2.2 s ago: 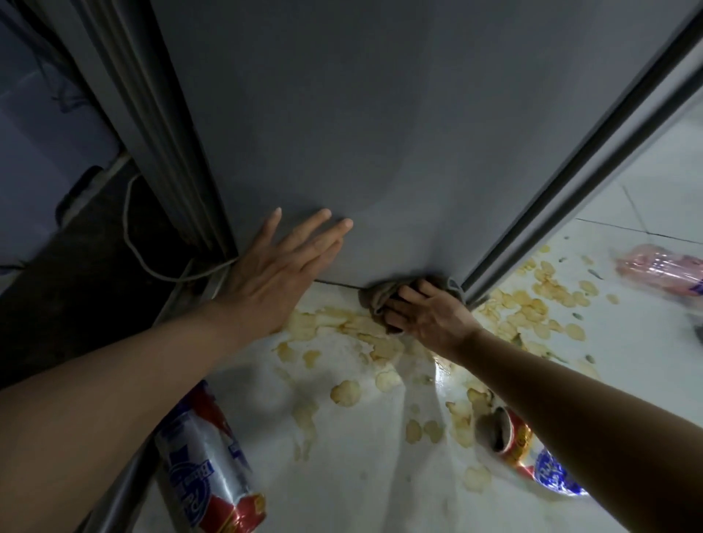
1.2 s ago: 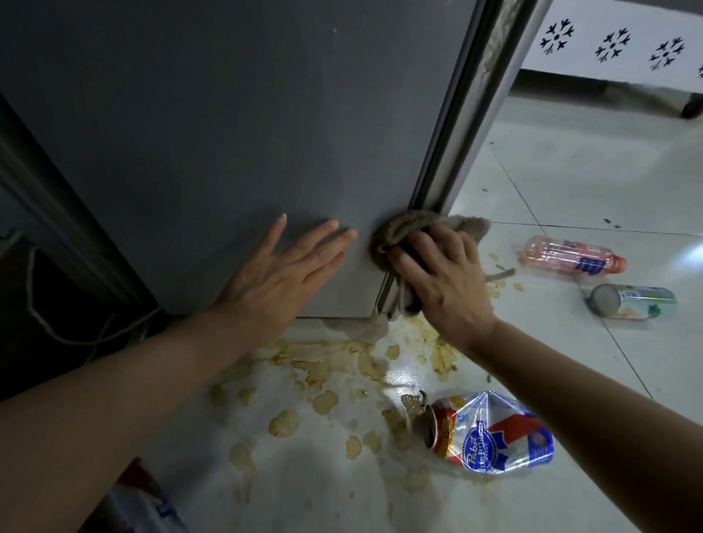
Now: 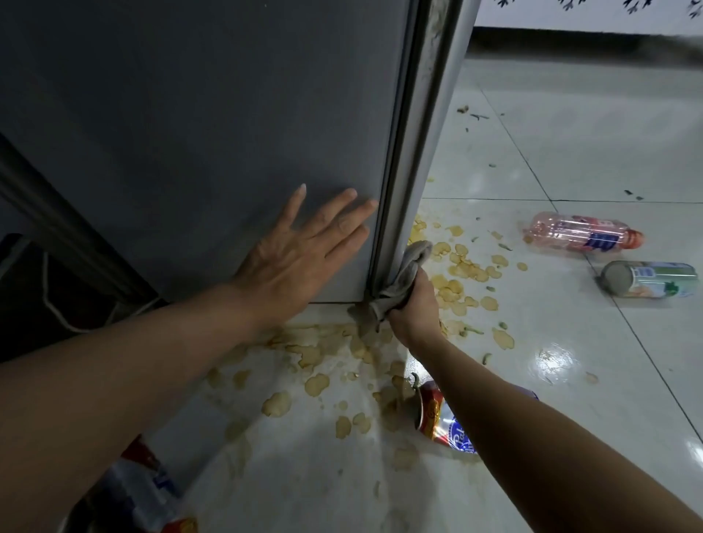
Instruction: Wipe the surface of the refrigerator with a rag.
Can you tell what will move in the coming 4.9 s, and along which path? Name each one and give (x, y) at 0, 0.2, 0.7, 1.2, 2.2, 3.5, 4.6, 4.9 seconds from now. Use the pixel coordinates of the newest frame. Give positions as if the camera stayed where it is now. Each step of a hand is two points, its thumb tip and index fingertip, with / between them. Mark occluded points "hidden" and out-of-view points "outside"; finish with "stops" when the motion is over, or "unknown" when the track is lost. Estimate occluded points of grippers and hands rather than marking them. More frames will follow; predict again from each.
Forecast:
gray-brown rag: (398, 284) (396, 282) (399, 266) (437, 135) outside hidden hidden hidden
left hand: (316, 254)/(367, 218) (311, 245)/(362, 209) (313, 235)/(364, 203) (297, 123)/(361, 58) unknown
right hand: (384, 307)/(400, 272) (366, 298)/(400, 277) (374, 273)/(399, 261) (399, 134)/(442, 123) outside unknown

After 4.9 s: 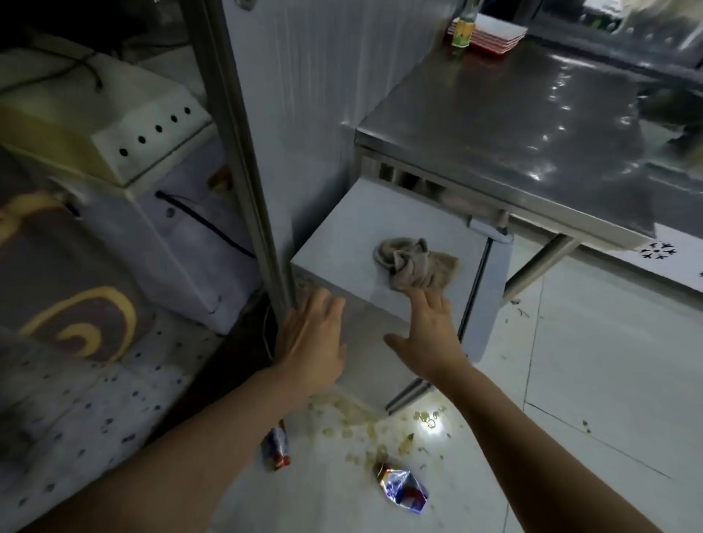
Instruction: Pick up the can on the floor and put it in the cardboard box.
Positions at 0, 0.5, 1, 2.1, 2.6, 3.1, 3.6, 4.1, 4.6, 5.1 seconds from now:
blue and silver beer can: (277, 445) (277, 445) (277, 445) (306, 438) (358, 471) (374, 464) (378, 473) (440, 508) outside outside
crushed blue and silver beer can: (403, 488) (403, 488) (403, 488) (403, 488) (403, 488) (399, 485) (413, 499) outside outside hidden
left hand: (348, 335)/(344, 294) (268, 424)/(264, 384) (273, 464)/(259, 436) (308, 466)/(293, 432) (356, 502)/(350, 461) (371, 491)/(367, 455) (373, 503)/(371, 461) outside/(428, 486) outside unknown
right hand: (382, 331)/(403, 286) (301, 420)/(319, 376) (294, 464)/(308, 427) (338, 492)/(355, 462) outside/(421, 506) (409, 511)/(425, 475) (410, 530)/(439, 507) outside outside unknown

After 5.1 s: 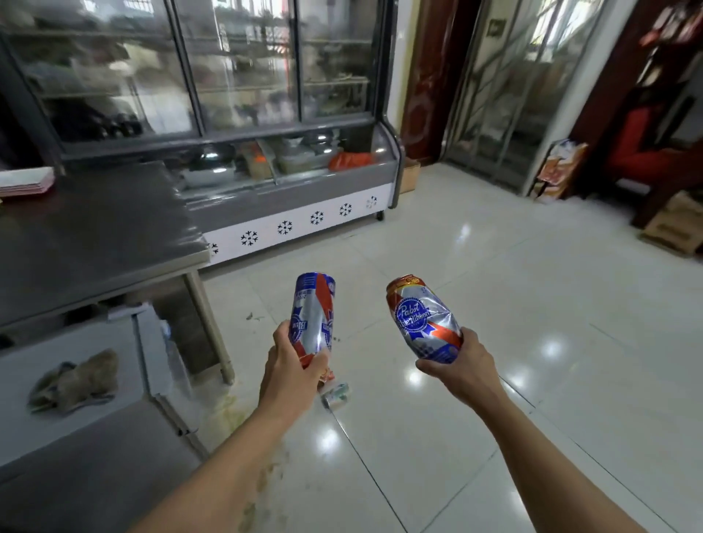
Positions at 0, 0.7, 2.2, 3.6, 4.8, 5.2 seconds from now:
blue and silver beer can: (312, 319) (480, 222) (510, 123) (499, 93) (457, 87) (439, 90)
crushed blue and silver beer can: (423, 320) (594, 213) (564, 110) (529, 84) (473, 78) (448, 80)
left hand: (323, 348)/(288, 317) (502, 232)/(470, 212) (521, 122)/(506, 117) (508, 91)/(497, 89) (466, 84)/(460, 84) (448, 85)/(441, 87)
right hand: (416, 362)/(447, 331) (576, 248)/(599, 232) (556, 125)/(569, 121) (526, 93)/(532, 90) (475, 84)/(474, 82) (452, 85)/(448, 83)

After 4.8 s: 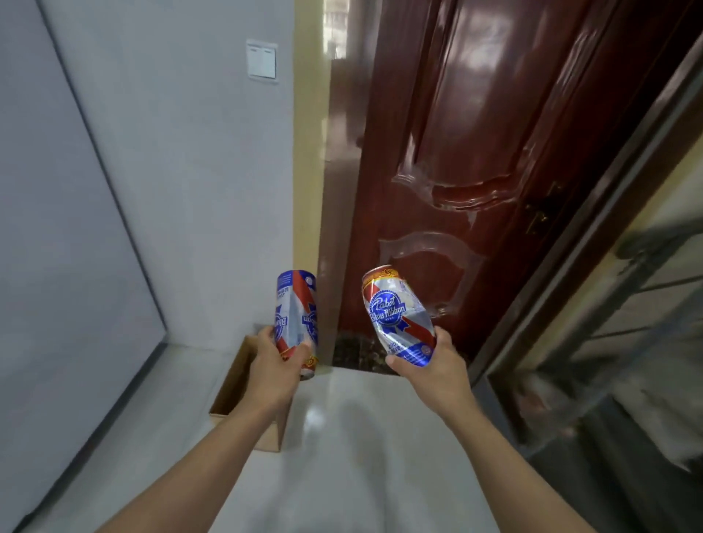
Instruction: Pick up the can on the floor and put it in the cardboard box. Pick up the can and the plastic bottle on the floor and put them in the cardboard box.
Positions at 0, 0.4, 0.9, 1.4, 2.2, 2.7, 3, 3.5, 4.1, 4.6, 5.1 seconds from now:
blue and silver beer can: (295, 320) (276, 279) (253, 301) (241, 342) (257, 398) (260, 408) (264, 410) (264, 410) (264, 410) hidden hidden
crushed blue and silver beer can: (399, 316) (351, 253) (298, 258) (268, 298) (262, 368) (268, 384) (273, 392) (273, 392) (273, 392) hidden hidden
left hand: (308, 337)/(282, 321) (296, 281)/(267, 278) (275, 292)/(247, 300) (253, 326)/(236, 341) (264, 384)/(255, 399) (267, 397)/(255, 411) (265, 387)/(255, 400) (251, 350)/(236, 361) (222, 294)/(194, 311) (180, 327)/(131, 362) outside
right hand: (386, 359)/(426, 328) (350, 282)/(369, 259) (306, 276)/(313, 259) (274, 310)/(282, 298) (269, 375)/(274, 361) (273, 392)/(278, 377) (273, 384)/(275, 367) (257, 344)/(253, 332) (232, 293)/(214, 276) (183, 297)/(145, 275) outside

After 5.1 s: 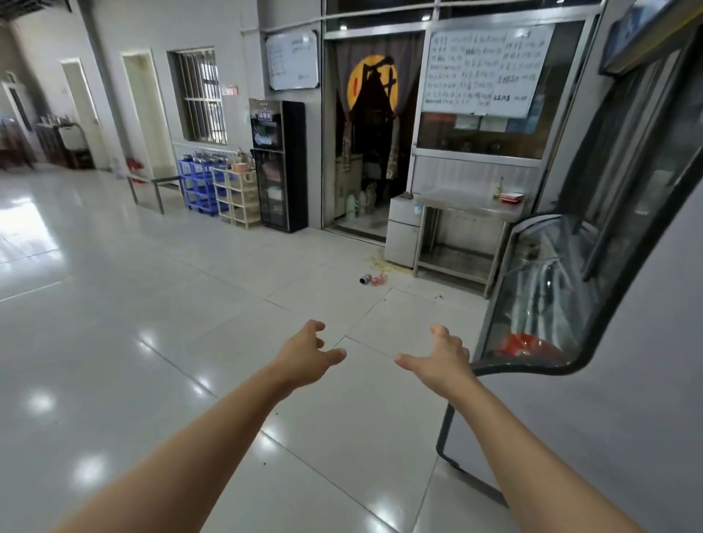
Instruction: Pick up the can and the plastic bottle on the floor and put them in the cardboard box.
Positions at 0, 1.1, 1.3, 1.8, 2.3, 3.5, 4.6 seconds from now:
left hand: (344, 346)/(323, 322) (306, 211)/(299, 207) (307, 197)/(303, 195) (329, 189)/(325, 188) (339, 182)/(336, 183) (369, 199)/(367, 201) (369, 266)/(366, 266)
right hand: (394, 352)/(433, 325) (335, 218)/(353, 211) (331, 203)/(350, 198) (344, 190)/(360, 187) (353, 185)/(367, 184) (376, 200)/(388, 204) (373, 263)/(382, 268)

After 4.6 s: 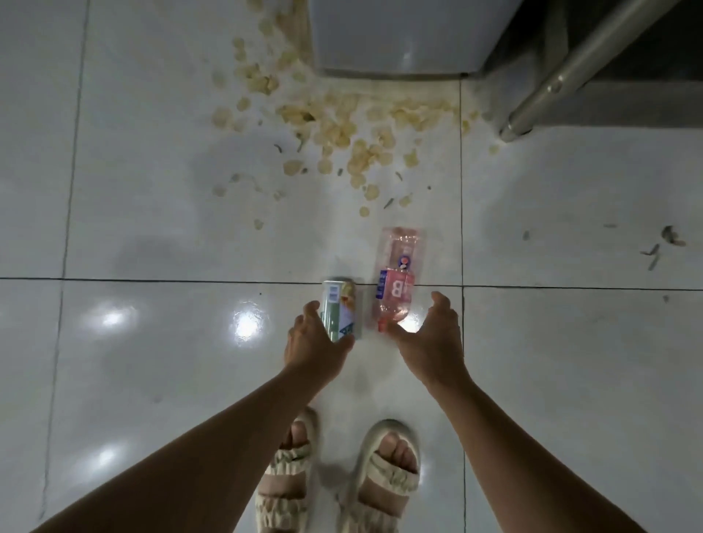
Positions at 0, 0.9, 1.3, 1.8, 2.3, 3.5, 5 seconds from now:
small green and white can: (338, 309) (337, 307) (346, 267) hidden hidden hidden hidden
pink plastic bottle: (397, 279) (418, 282) (512, 254) hidden hidden hidden hidden
left hand: (352, 333)/(319, 303) (351, 312)/(322, 299) (378, 281)/(319, 243) unknown
right hand: (377, 317)/(430, 292) (392, 296)/(430, 283) (468, 262)/(540, 250) unknown

